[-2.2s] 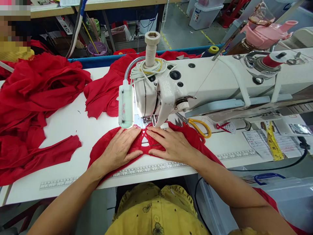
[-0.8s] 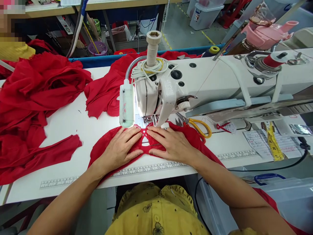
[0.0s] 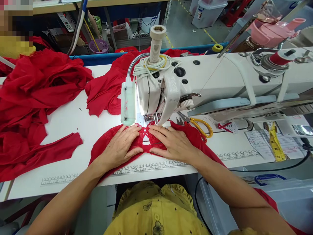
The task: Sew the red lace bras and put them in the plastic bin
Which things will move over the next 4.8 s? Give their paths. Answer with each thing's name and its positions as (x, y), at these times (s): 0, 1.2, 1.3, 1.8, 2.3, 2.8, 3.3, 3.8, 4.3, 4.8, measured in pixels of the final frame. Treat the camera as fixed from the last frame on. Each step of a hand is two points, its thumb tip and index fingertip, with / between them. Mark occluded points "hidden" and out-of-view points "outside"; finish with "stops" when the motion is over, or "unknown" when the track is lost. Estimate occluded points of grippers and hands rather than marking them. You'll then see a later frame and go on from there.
left hand: (143, 150)/(141, 136) (139, 147)/(143, 140) (139, 147)/(143, 141) (140, 147)/(142, 138) (136, 144)/(141, 143) (135, 144)/(141, 143) (136, 144)/(142, 143) (135, 145)/(142, 143) (140, 135)/(135, 123) (142, 138)/(134, 139)
right hand: (150, 150)/(148, 129) (152, 150)/(148, 132) (154, 148)/(148, 132) (165, 144)/(155, 137) (160, 145)/(151, 139) (160, 144)/(151, 139) (159, 144)/(151, 139) (151, 151)/(149, 149) (158, 152)/(153, 151) (158, 154)/(155, 153)

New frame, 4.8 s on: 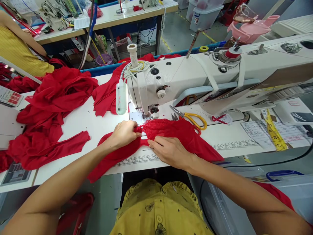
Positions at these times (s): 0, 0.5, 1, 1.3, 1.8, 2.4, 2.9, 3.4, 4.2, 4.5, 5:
red lace bra: (146, 134) (148, 133) (145, 144) (118, 201) (128, 175) (142, 170) (145, 176) (145, 176) (97, 149) (99, 146) (104, 136)
thin metal awl: hidden hidden hidden (154, 219) (145, 144) (156, 150) (166, 154) (153, 150) (147, 139) (146, 137) (146, 135)
left hand: (140, 133)/(133, 133) (143, 133)/(134, 134) (134, 141)/(135, 144) (123, 145)/(111, 138) (132, 148)/(123, 151) (137, 154)/(138, 151) (140, 166)/(141, 163) (141, 163)/(145, 163) (135, 140)/(139, 140) (135, 144)/(142, 140) (138, 134)/(144, 130)
right hand: (154, 145)/(152, 145) (157, 144)/(153, 140) (158, 147)/(158, 142) (131, 218)/(121, 207) (130, 154)/(132, 154) (147, 152)/(150, 155) (157, 159)/(159, 161) (147, 163)/(149, 163) (140, 129)/(136, 132) (148, 128)/(138, 130) (152, 129)/(144, 127)

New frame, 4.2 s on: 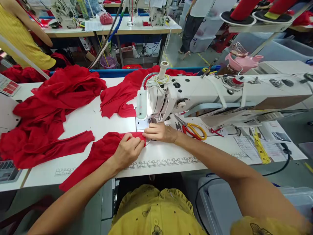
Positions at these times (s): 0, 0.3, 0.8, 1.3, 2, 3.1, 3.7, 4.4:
red lace bra: (104, 150) (106, 148) (112, 138) (115, 133) (115, 132) (116, 130) (116, 127) (107, 137)
left hand: (143, 144)/(146, 144) (141, 148)/(149, 145) (145, 138)/(151, 135) (147, 134)/(151, 129) (147, 132)/(151, 126) (142, 131)/(152, 129) (144, 126)/(147, 125) (131, 125)/(135, 125)
right hand: (148, 133)/(143, 136) (155, 134)/(144, 134) (159, 135)/(151, 132) (161, 132)/(154, 129) (161, 133)/(155, 131) (159, 132)/(153, 131) (161, 132)/(157, 133) (160, 134)/(154, 132)

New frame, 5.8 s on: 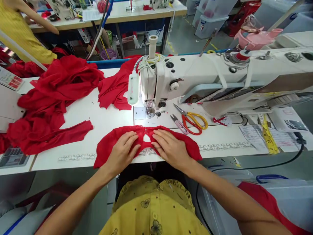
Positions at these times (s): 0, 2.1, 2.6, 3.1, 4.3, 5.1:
red lace bra: (146, 138) (225, 188) outside hidden hidden hidden
red lace bra: hidden hidden hidden hidden (70, 74) (110, 213)
right hand: (154, 143)/(149, 137) outside unknown

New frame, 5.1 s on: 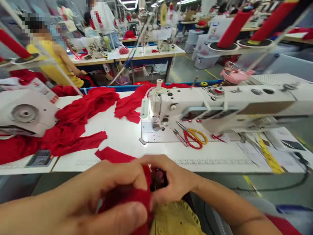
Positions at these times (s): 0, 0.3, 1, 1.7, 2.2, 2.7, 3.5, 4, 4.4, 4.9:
red lace bra: (128, 193) (166, 169) (153, 149) (152, 148) (152, 146) (151, 145) (153, 146) (153, 144) stops
right hand: (147, 190)/(137, 167) (200, 176)/(188, 169) (164, 150)/(160, 145) (155, 152)/(154, 144) (156, 152)/(154, 143) (155, 153)/(150, 146) (159, 148)/(155, 144) (156, 149)/(156, 140) stops

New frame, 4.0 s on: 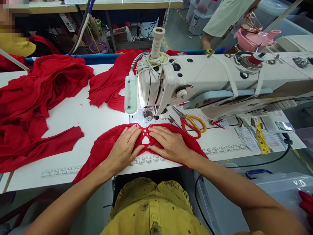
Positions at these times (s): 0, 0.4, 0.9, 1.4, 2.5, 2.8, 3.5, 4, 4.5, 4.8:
scissors with red and yellow handles: (191, 122) (191, 122) (191, 122) (191, 122) (186, 140) (170, 139) (191, 131) (202, 123) stops
thin metal awl: hidden hidden hidden hidden hidden hidden hidden (164, 146) (149, 148) hidden
left hand: (142, 145)/(144, 130) (141, 144)/(146, 133) (141, 143)/(146, 134) (142, 143)/(146, 135) (142, 126)/(143, 130) (142, 125)/(143, 130) (138, 121)/(140, 125) (137, 123)/(141, 125) (140, 144)/(146, 136) (138, 144)/(145, 136)
right hand: (149, 146)/(148, 133) (150, 144)/(147, 133) (151, 143)/(147, 133) (152, 144)/(149, 134) (183, 142)/(190, 132) (168, 142)/(177, 134) (187, 134)/(197, 129) (172, 135)/(164, 131) (148, 146)/(146, 135) (148, 147)/(146, 135)

